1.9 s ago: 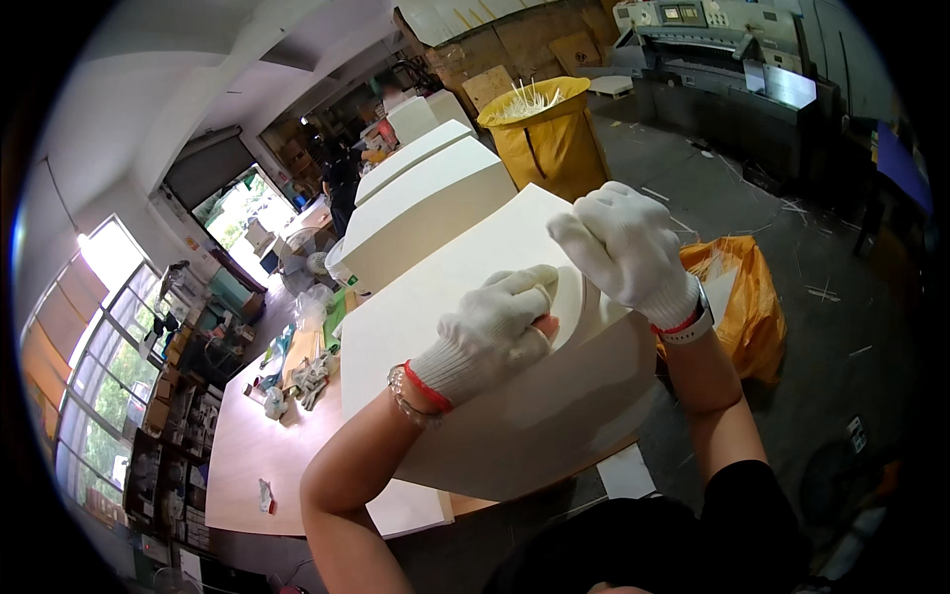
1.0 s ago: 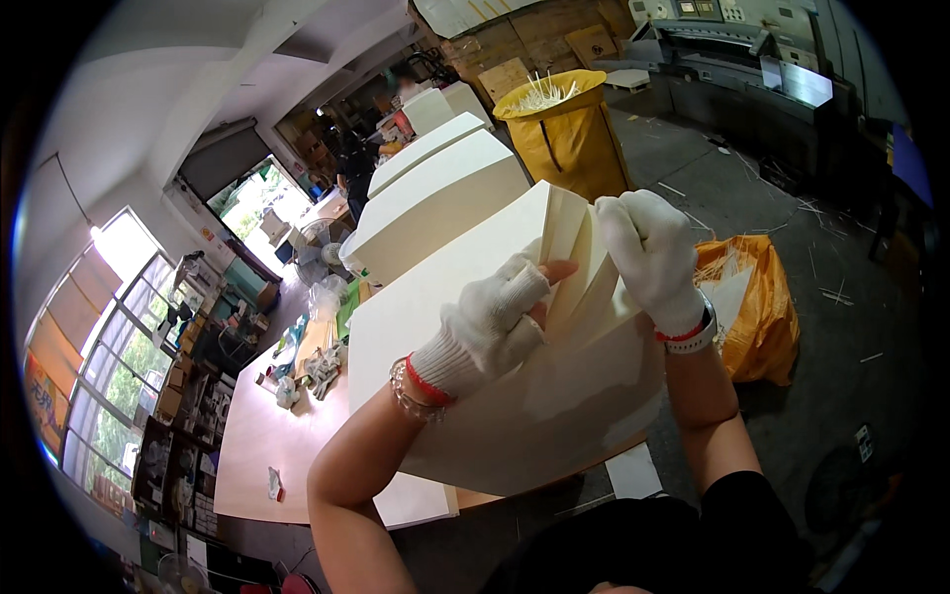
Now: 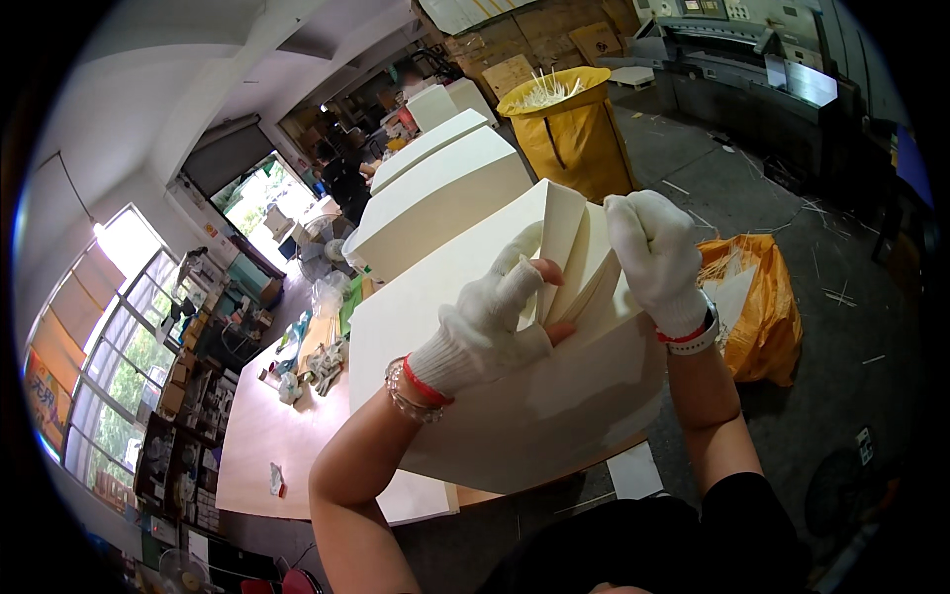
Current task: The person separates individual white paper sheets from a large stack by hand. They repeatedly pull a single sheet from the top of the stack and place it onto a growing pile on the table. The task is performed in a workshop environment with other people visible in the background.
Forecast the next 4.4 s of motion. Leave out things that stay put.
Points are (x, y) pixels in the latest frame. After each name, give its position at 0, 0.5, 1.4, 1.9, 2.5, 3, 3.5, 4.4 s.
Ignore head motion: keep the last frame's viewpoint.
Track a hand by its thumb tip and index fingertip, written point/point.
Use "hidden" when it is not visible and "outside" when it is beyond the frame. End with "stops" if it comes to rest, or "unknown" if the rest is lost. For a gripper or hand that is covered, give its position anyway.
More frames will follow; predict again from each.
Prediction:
left hand: (554, 332)/(557, 271) (560, 335)/(563, 289) (558, 322)/(557, 292) (547, 316)/(557, 285) (554, 322)/(568, 277) (560, 329)/(560, 294) (541, 324)/(573, 288) (572, 330)/(571, 231)
right hand: (606, 219)/(608, 210) (609, 213)/(611, 216) (612, 217)/(616, 229) (600, 216)/(616, 236) (607, 212)/(624, 238) (609, 213)/(618, 231) (608, 215)/(623, 235) (590, 173)/(572, 226)

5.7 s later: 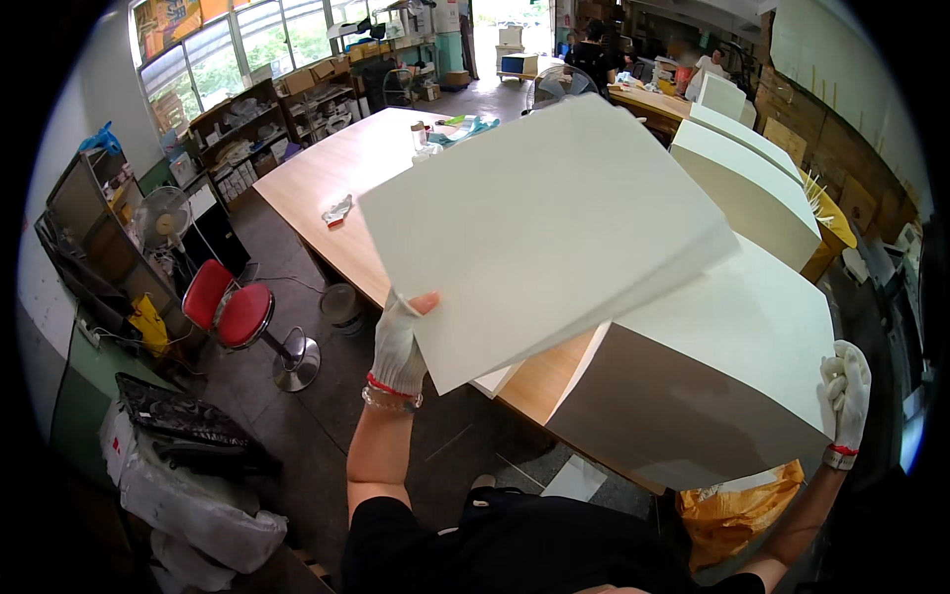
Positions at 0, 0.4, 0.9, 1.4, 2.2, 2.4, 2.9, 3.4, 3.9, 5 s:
batch of white paper sheets: (537, 230) (496, 281) (490, 309) (586, 390) stops
batch of white paper sheets: (727, 327) (727, 327) (727, 327) (727, 327) (738, 280) (743, 280) (739, 278) stops
left hand: (422, 287)/(434, 263) (458, 338)/(453, 328) (458, 354)/(442, 350) (701, 333)/(742, 316) (781, 373)/(790, 368) (784, 394)/(784, 370) (777, 392)/(818, 368) (780, 394)/(818, 374) (779, 399)/(811, 374) (784, 374)/(811, 382)
right hand: (851, 348)/(837, 348) (856, 352)/(844, 353) (854, 356)/(842, 357) (834, 426)/(842, 406) (851, 361)/(852, 359) (856, 372)/(856, 370) (857, 369)/(853, 373) (856, 371)/(852, 378) (858, 372)/(853, 376) (856, 370)/(845, 390)

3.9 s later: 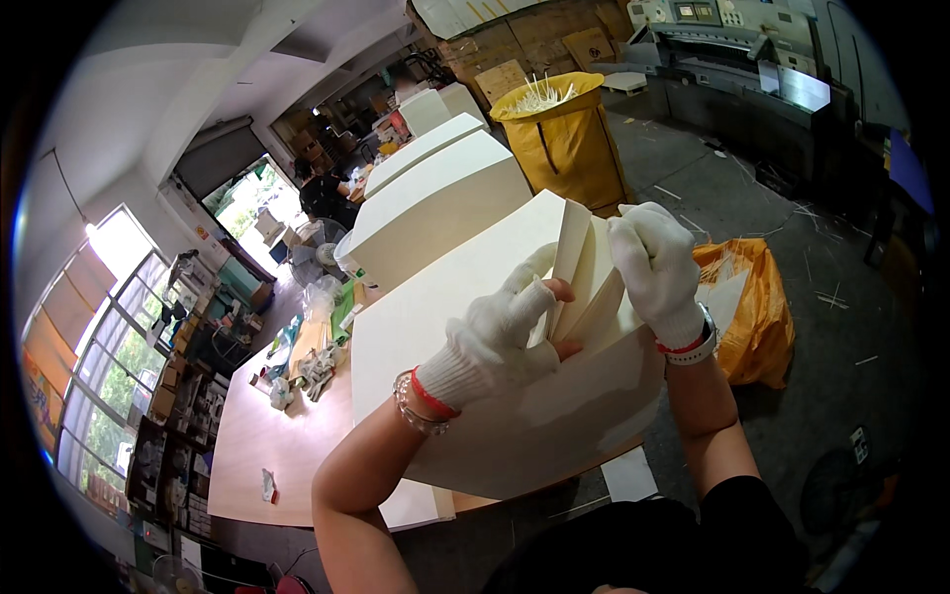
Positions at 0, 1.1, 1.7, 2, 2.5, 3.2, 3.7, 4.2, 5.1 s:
left hand: (565, 349)/(564, 300) (542, 332)/(574, 304) (571, 346)/(556, 302) (541, 328)/(573, 287) (553, 345)/(575, 295) (557, 344)/(573, 303) (561, 344)/(574, 306) (555, 340)/(571, 305) (354, 340)/(349, 324)
right hand: (612, 229)/(614, 236) (613, 226)/(627, 251) (616, 236)/(613, 234) (606, 229)/(619, 247) (612, 233)/(617, 242) (615, 225)/(627, 248) (622, 225)/(625, 241) (631, 222)/(631, 231) (628, 218)/(605, 209)

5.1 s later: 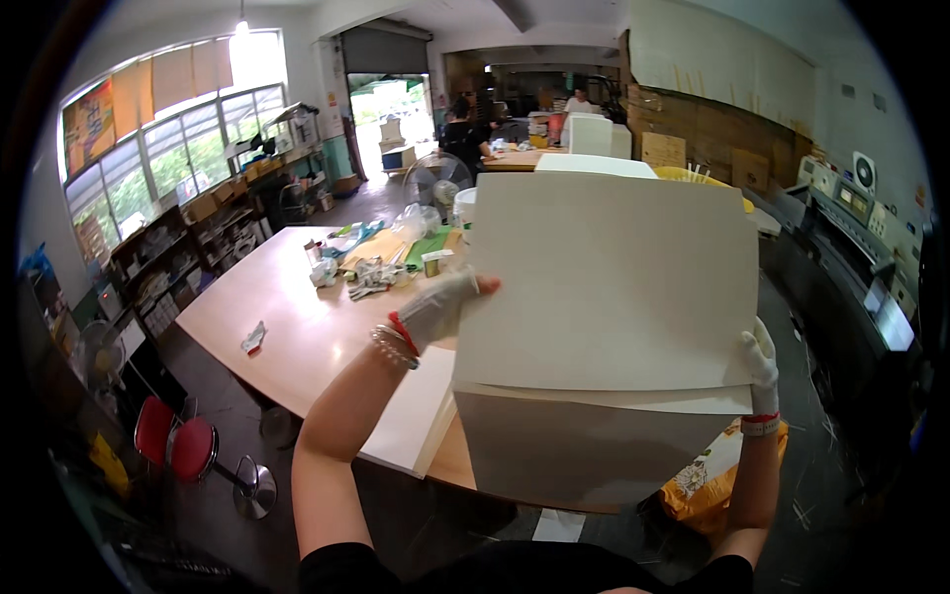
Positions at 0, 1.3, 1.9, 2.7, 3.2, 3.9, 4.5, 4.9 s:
batch of white paper sheets: (609, 285) (399, 402) (448, 446) stops
batch of white paper sheets: hidden (599, 340) (599, 340) (618, 310) (617, 308) (607, 307) stops
left hand: (500, 277)/(493, 261) (383, 441)/(382, 441) (384, 390)/(368, 358) (653, 382)/(652, 380) (657, 392)/(650, 364) (654, 397)/(679, 354) (650, 385)/(681, 362) (653, 382)/(693, 360)
right hand: (746, 329)/(731, 313) (754, 322)/(742, 331) (752, 333)/(737, 333) (727, 336)/(735, 353) (739, 331)/(739, 326) stops

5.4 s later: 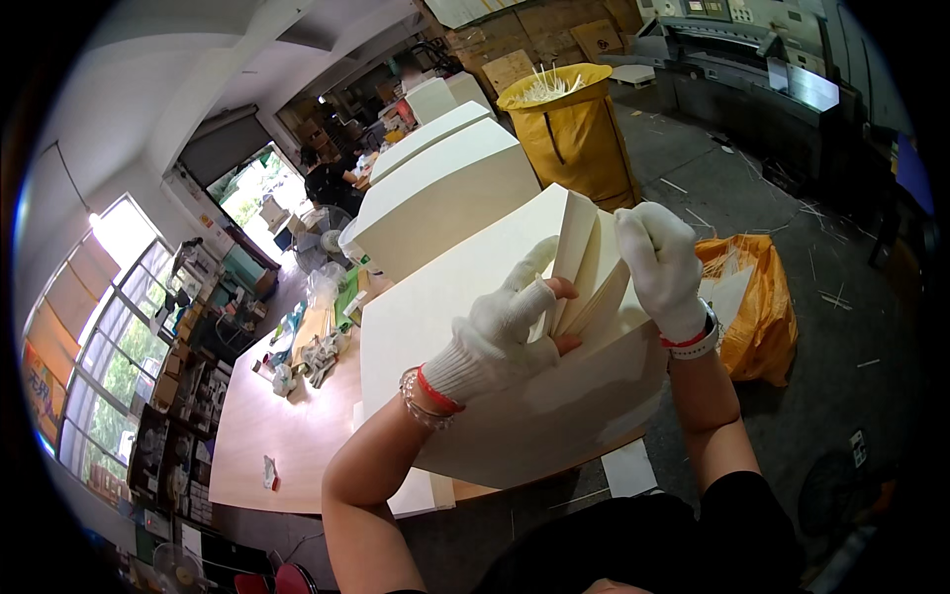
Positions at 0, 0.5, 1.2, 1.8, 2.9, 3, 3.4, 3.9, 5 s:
batch of white paper sheets: (475, 279) (472, 280) (473, 282) (470, 284) (473, 282) (474, 282) (470, 289) (471, 288) (307, 429)
left hand: (566, 345)/(571, 297) (552, 327)/(563, 303) (546, 331)/(581, 290) (557, 331)/(581, 287) (565, 343)/(574, 301) (571, 350)/(576, 300) (562, 326)/(586, 281) (550, 347)/(552, 279) (337, 507)/(327, 489)
right hand: (617, 226)/(616, 228) (626, 226)/(625, 236) (619, 225)/(623, 237) (619, 224)/(624, 241) (624, 219)/(635, 245) (625, 219)/(636, 246) (647, 202)/(639, 219) (611, 231)/(598, 239) (641, 203)/(634, 216)

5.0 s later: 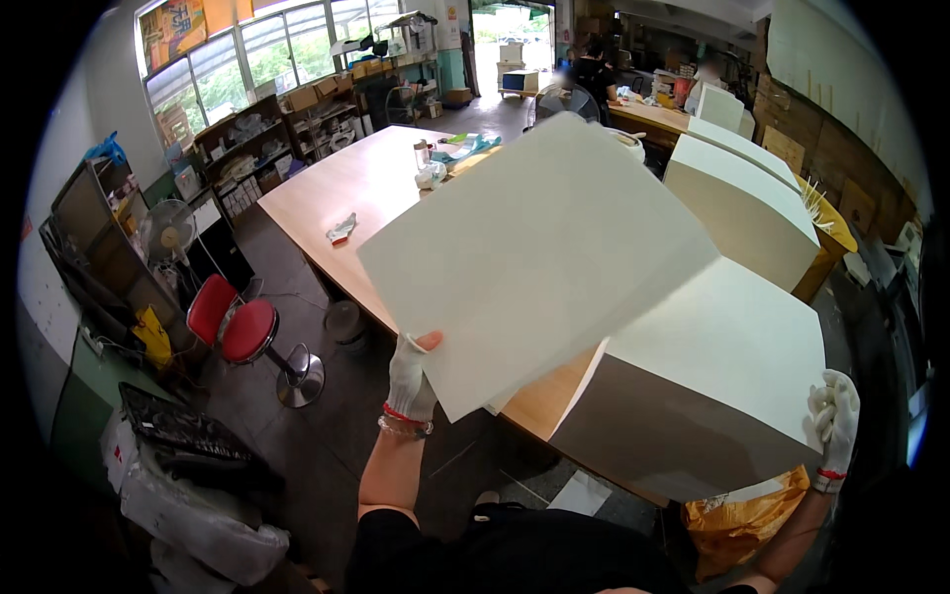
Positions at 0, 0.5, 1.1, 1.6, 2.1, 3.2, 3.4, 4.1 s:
batch of white paper sheets: (534, 255) (493, 320) (614, 414) stops
batch of white paper sheets: (727, 342) (727, 342) (727, 342) (727, 342) (740, 305) stops
left hand: (434, 331)/(437, 305) (464, 358)/(460, 358) (511, 332)/(498, 296) (764, 405)/(767, 394) (766, 388)/(767, 385) (756, 414)/(800, 380) (760, 408)/(804, 381) (768, 399)/(806, 395)
right hand: (843, 378)/(830, 378) (845, 381)/(831, 386) (843, 402)/(835, 394) (816, 432)/(808, 453) (839, 380)/(849, 370) (844, 391)/(847, 386) (845, 388)/(837, 397) (844, 389)/(839, 389)

